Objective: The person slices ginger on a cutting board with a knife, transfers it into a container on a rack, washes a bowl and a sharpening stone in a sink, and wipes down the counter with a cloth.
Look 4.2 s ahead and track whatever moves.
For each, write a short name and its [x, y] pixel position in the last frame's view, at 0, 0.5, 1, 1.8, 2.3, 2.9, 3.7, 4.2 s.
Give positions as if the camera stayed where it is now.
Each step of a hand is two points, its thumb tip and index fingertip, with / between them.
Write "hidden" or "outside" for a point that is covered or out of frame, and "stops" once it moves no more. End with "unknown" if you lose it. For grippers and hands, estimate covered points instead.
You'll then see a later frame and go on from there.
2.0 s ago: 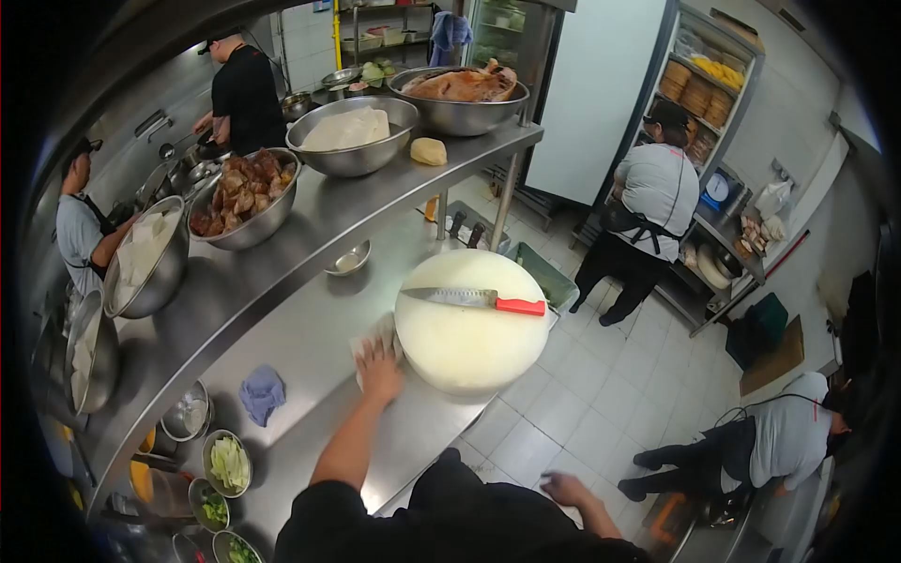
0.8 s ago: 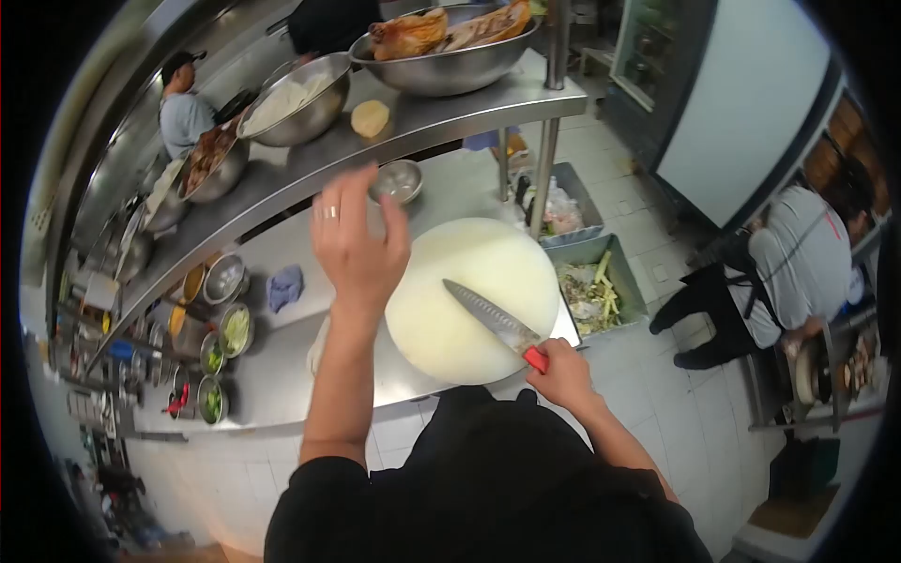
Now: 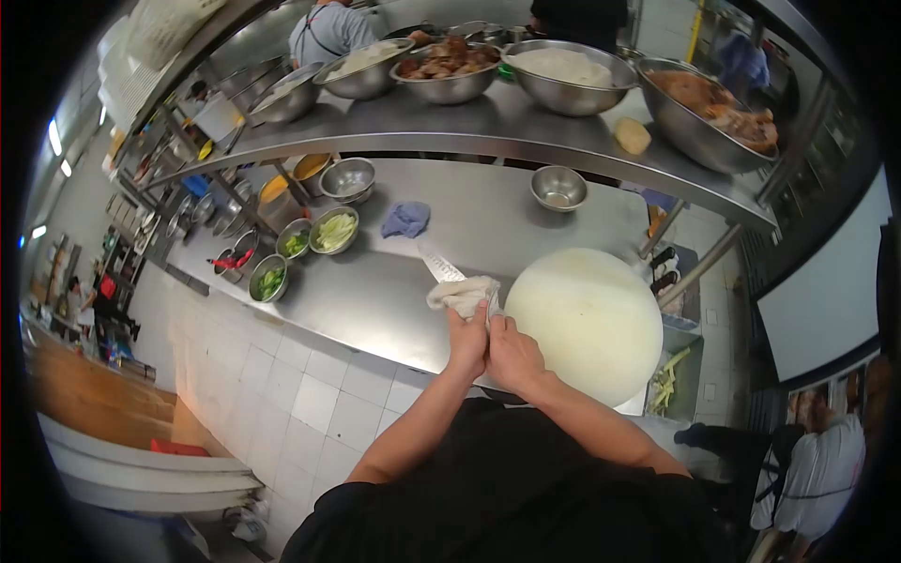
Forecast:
red-handled chef's knife: [450, 277] [475, 313] [598, 348] [598, 367] [615, 378] [578, 367] [591, 387] [586, 382]
off-white cloth: [463, 294] [444, 269] [456, 321] [407, 304] stops
peeled yellow ginger: [632, 135] [632, 135] [632, 135] [632, 135] [650, 214] [556, 347] [564, 347] [564, 348]
left hand: [476, 297]/[472, 289] [446, 263]/[444, 255] [459, 345]/[471, 328] [654, 187]/[657, 155] [668, 230]/[673, 192] [569, 349]/[566, 334] [561, 344]/[567, 332] [561, 343]/[567, 333]
right hand: [485, 342]/[497, 326] [496, 357]/[507, 336] [596, 409]/[608, 400] [603, 405]/[608, 405] [622, 415]/[610, 419] [596, 413]/[604, 404] [610, 430]/[622, 431] [605, 426]/[617, 431]

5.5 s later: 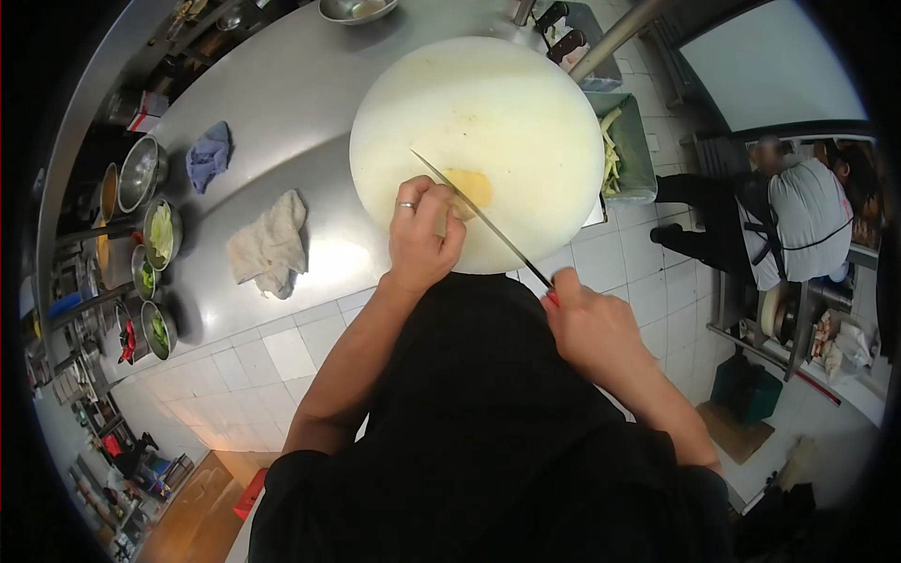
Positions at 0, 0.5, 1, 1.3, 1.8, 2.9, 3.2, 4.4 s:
red-handled chef's knife: [490, 225] [473, 213] [509, 246] [472, 216] [506, 247] [499, 249] [499, 249] [470, 221]
right hand: [548, 298]/[568, 297] [521, 273]/[538, 271] [569, 328]/[589, 317] [520, 276]/[537, 273] [564, 323]/[586, 320] [555, 324]/[578, 321] [555, 323]/[575, 316] [519, 281]/[535, 277]

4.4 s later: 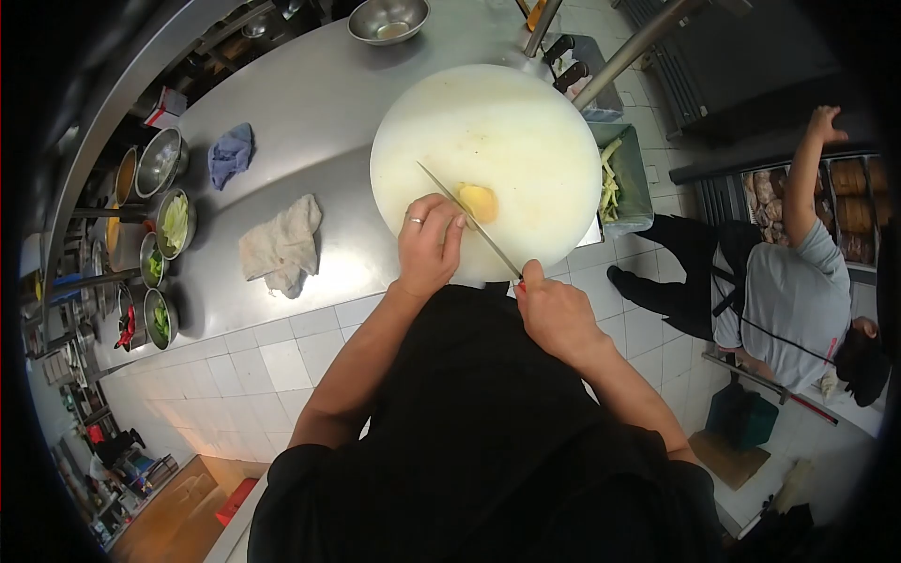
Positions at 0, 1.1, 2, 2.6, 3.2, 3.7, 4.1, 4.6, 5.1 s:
red-handled chef's knife: [479, 229] [501, 250] [484, 237] [519, 209] [527, 166] [514, 203] [521, 191] [523, 194] [522, 217]
left hand: [456, 211]/[457, 209] [455, 212]/[455, 204] [458, 219]/[461, 205] [472, 223]/[461, 195] [494, 226]/[477, 172] [491, 227]/[477, 171] [490, 219]/[475, 174] [489, 220]/[473, 167] [474, 229]/[464, 184]
right hand: [521, 285]/[536, 283] [555, 318]/[574, 312] [525, 293]/[542, 287] [553, 283]/[567, 274] [552, 234]/[570, 214] [546, 264]/[553, 236] [562, 267]/[583, 229] [556, 267]/[569, 238] [558, 281]/[556, 259]

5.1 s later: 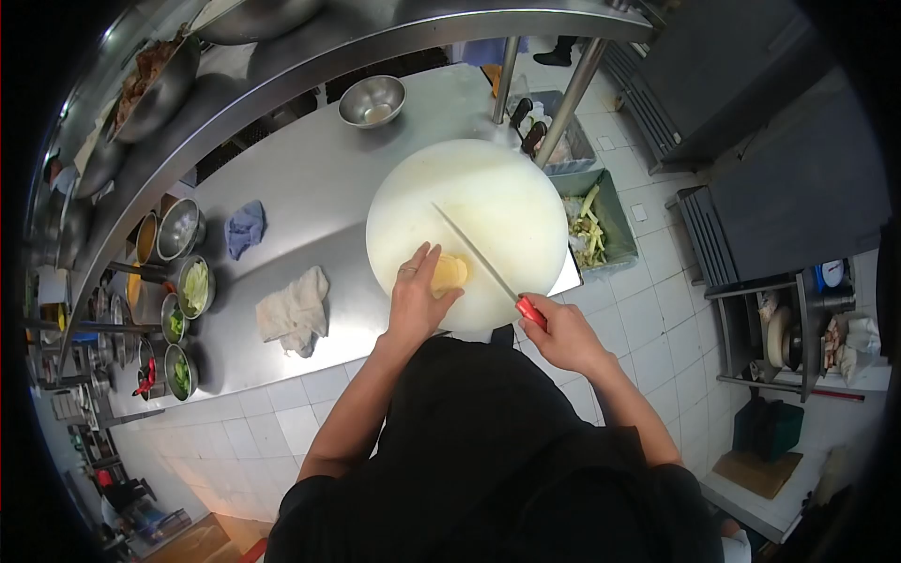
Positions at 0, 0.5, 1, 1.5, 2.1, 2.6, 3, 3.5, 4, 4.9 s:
red-handled chef's knife: [490, 269] [496, 274] [485, 283] [491, 271] [489, 275] [498, 267] [479, 275] [475, 279] [473, 288] [464, 289]
peeled yellow ginger: [448, 273] [448, 277] [456, 282] [454, 285] [455, 297] [458, 291] stops
left hand: [453, 285]/[441, 247] [457, 283]/[439, 243] [459, 286]/[450, 264] [463, 299]/[455, 258] [459, 301]/[443, 257] [465, 298]/[460, 266] [445, 307]/[439, 274] [448, 306]/[447, 281] [446, 289]/[446, 280] [441, 289]/[441, 282]
right hand: [526, 318]/[525, 300] [538, 333]/[535, 311] [528, 340]/[526, 315] [535, 330]/[536, 306] [531, 334]/[528, 307] [541, 326]/[541, 302] [524, 335]/[522, 311] [519, 330]/[523, 314] [518, 332]/[535, 327] [507, 331]/[523, 325]

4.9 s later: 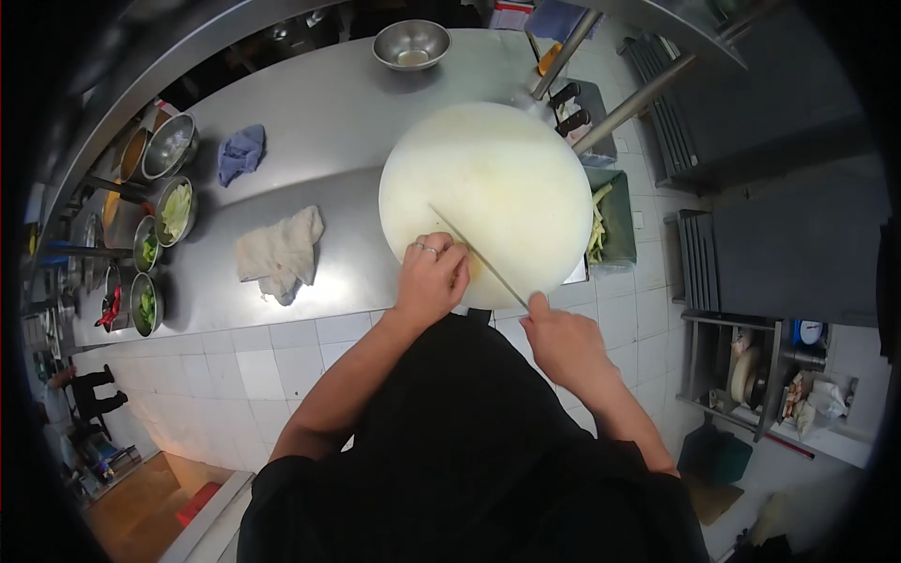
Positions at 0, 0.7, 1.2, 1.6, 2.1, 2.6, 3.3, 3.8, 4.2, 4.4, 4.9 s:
red-handled chef's knife: [487, 265] [490, 273] [480, 264] [488, 273] [472, 256] [476, 265] [469, 257] [475, 267] [468, 258] [477, 270] [472, 265]
right hand: [525, 318]/[542, 315] [530, 328]/[548, 325] [521, 317]/[537, 313] [529, 326]/[546, 323] [511, 306]/[527, 301] [511, 316]/[528, 313] [508, 308]/[523, 301] [513, 321]/[530, 316] [505, 311]/[521, 303] [515, 326]/[532, 316] [511, 322]/[528, 312]

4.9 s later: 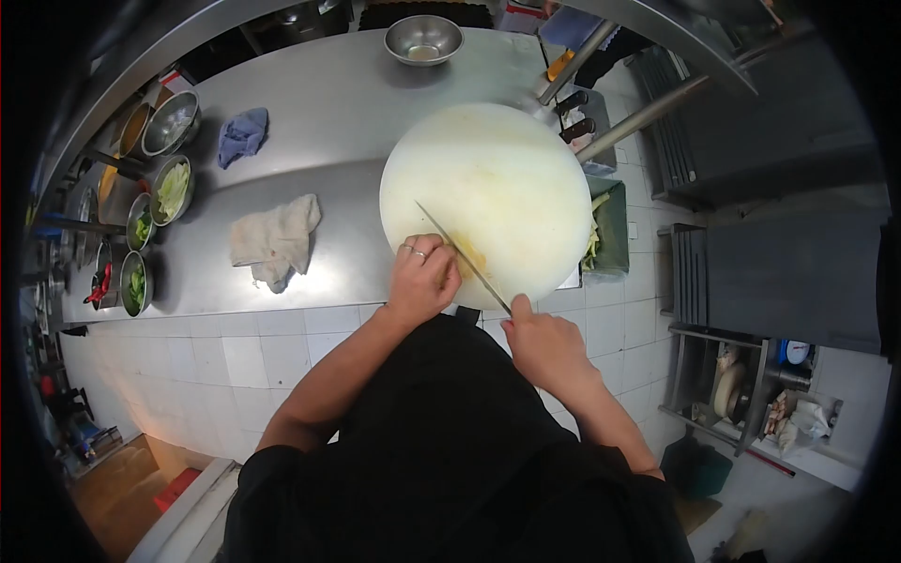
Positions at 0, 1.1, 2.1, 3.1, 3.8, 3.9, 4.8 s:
left hand: [449, 260]/[451, 252] [449, 259]/[451, 252] [448, 264]/[453, 256] [450, 263]/[453, 256] [450, 264]/[454, 256] [450, 264]/[454, 256] [445, 280]/[448, 255]
right hand: [506, 323]/[524, 315] [496, 317]/[514, 313] [493, 310]/[510, 307] [500, 311]/[516, 308] [502, 323]/[519, 319] [497, 320]/[514, 316] [494, 310]/[510, 304]

